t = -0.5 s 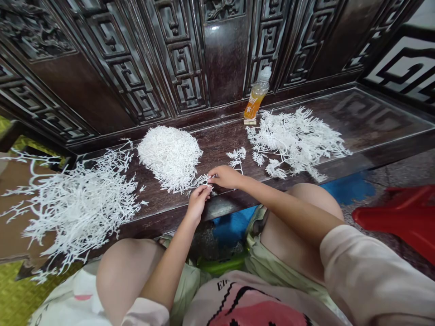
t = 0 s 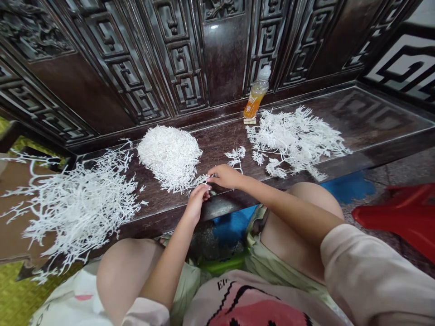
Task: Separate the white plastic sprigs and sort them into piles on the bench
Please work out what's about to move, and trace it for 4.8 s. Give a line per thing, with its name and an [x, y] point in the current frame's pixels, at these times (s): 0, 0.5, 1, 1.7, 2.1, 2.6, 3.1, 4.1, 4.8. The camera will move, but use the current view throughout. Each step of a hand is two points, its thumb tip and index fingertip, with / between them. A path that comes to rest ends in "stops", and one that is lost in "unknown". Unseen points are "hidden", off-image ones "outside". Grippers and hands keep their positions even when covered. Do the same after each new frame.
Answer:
white plastic branch with leafy sprigs: [224, 171] [225, 170] [232, 169] [225, 173] [225, 171] [236, 164] [230, 172] [228, 172] [240, 165]
left hand: [208, 187]/[210, 188] [203, 191]/[206, 194] [183, 183]/[182, 180] [210, 187]/[214, 192] [207, 190]/[208, 196] [190, 186]/[194, 186] [202, 185]/[203, 181] [204, 189]/[207, 194] [178, 187]/[183, 190]
right hand: [207, 180]/[210, 182] [210, 173]/[213, 175] [217, 171]/[218, 175] [207, 182]/[209, 186] [208, 179]/[208, 181] [221, 164]/[224, 168] [211, 173]/[219, 178] [221, 183]/[223, 181] [235, 172]/[237, 170]

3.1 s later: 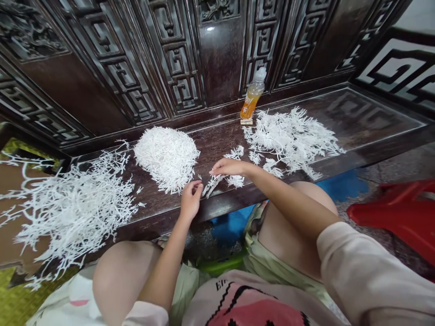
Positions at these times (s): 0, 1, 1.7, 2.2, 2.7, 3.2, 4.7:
white plastic branch with leafy sprigs: [228, 172] [226, 172] [238, 166] [226, 171] [226, 169] [223, 167] [222, 168]
left hand: [200, 185]/[200, 182] [202, 189]/[205, 194] [176, 188]/[180, 191] [197, 185]/[196, 185] [207, 189]/[207, 195] [208, 190]/[207, 193] [211, 206]/[214, 214]
right hand: [209, 174]/[216, 178] [218, 183]/[221, 181] [233, 173]/[234, 170] [222, 182]/[224, 181] [220, 180]/[222, 179] [214, 165]/[214, 161] [214, 172]/[213, 165]

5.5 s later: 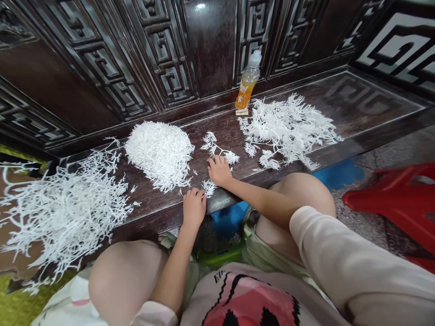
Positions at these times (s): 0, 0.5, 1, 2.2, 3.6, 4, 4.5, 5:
left hand: [206, 196]/[206, 194] [205, 196]/[204, 199] [210, 196]/[206, 195] [183, 188]/[176, 182] [198, 198]/[201, 203] [196, 189]/[193, 184] [209, 192]/[207, 192] [206, 195]/[207, 197]

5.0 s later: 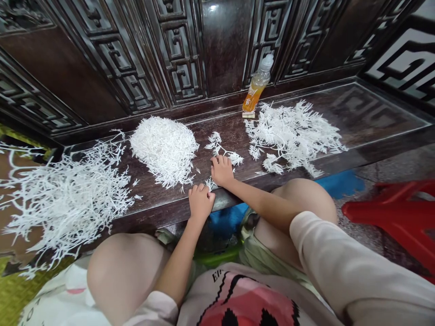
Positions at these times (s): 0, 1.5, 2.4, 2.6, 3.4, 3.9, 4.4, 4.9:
left hand: [208, 193]/[209, 196] [198, 189]/[197, 187] [208, 196]/[210, 199] [206, 198]/[208, 203] [212, 187]/[210, 187] [210, 191]/[213, 194] [186, 186]/[187, 181] [200, 183]/[199, 180]

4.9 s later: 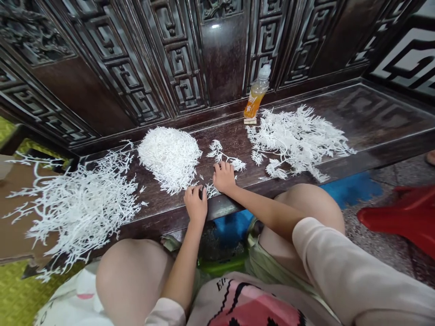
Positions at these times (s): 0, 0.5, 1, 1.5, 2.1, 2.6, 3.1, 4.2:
left hand: [202, 190]/[201, 187] [199, 187]/[197, 184] [210, 192]/[207, 195] [211, 194]/[210, 190] [211, 194]/[210, 195] [210, 197]/[211, 202] [197, 189]/[198, 182] [206, 195]/[209, 194]

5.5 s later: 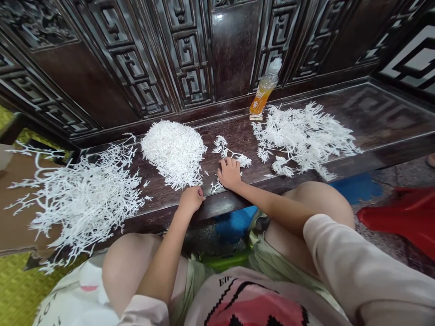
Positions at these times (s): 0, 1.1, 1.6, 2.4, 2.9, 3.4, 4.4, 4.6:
white plastic branch with leafy sprigs: [226, 163] [227, 165] [227, 166] [227, 166] [227, 167] [227, 167] [232, 164] [237, 159]
left hand: [204, 198]/[203, 197] [221, 188]/[216, 185] [217, 187]/[216, 188] [208, 178]/[210, 179] [216, 177]/[214, 184] [213, 182]/[215, 184] [214, 183]/[216, 193] [223, 188]/[222, 200]
right hand: [220, 169]/[221, 163] [226, 185]/[222, 178] [228, 184]/[221, 180] [214, 178]/[217, 181] [216, 175]/[220, 181] [216, 176]/[218, 182] [216, 172]/[218, 174] [224, 165]/[227, 166]

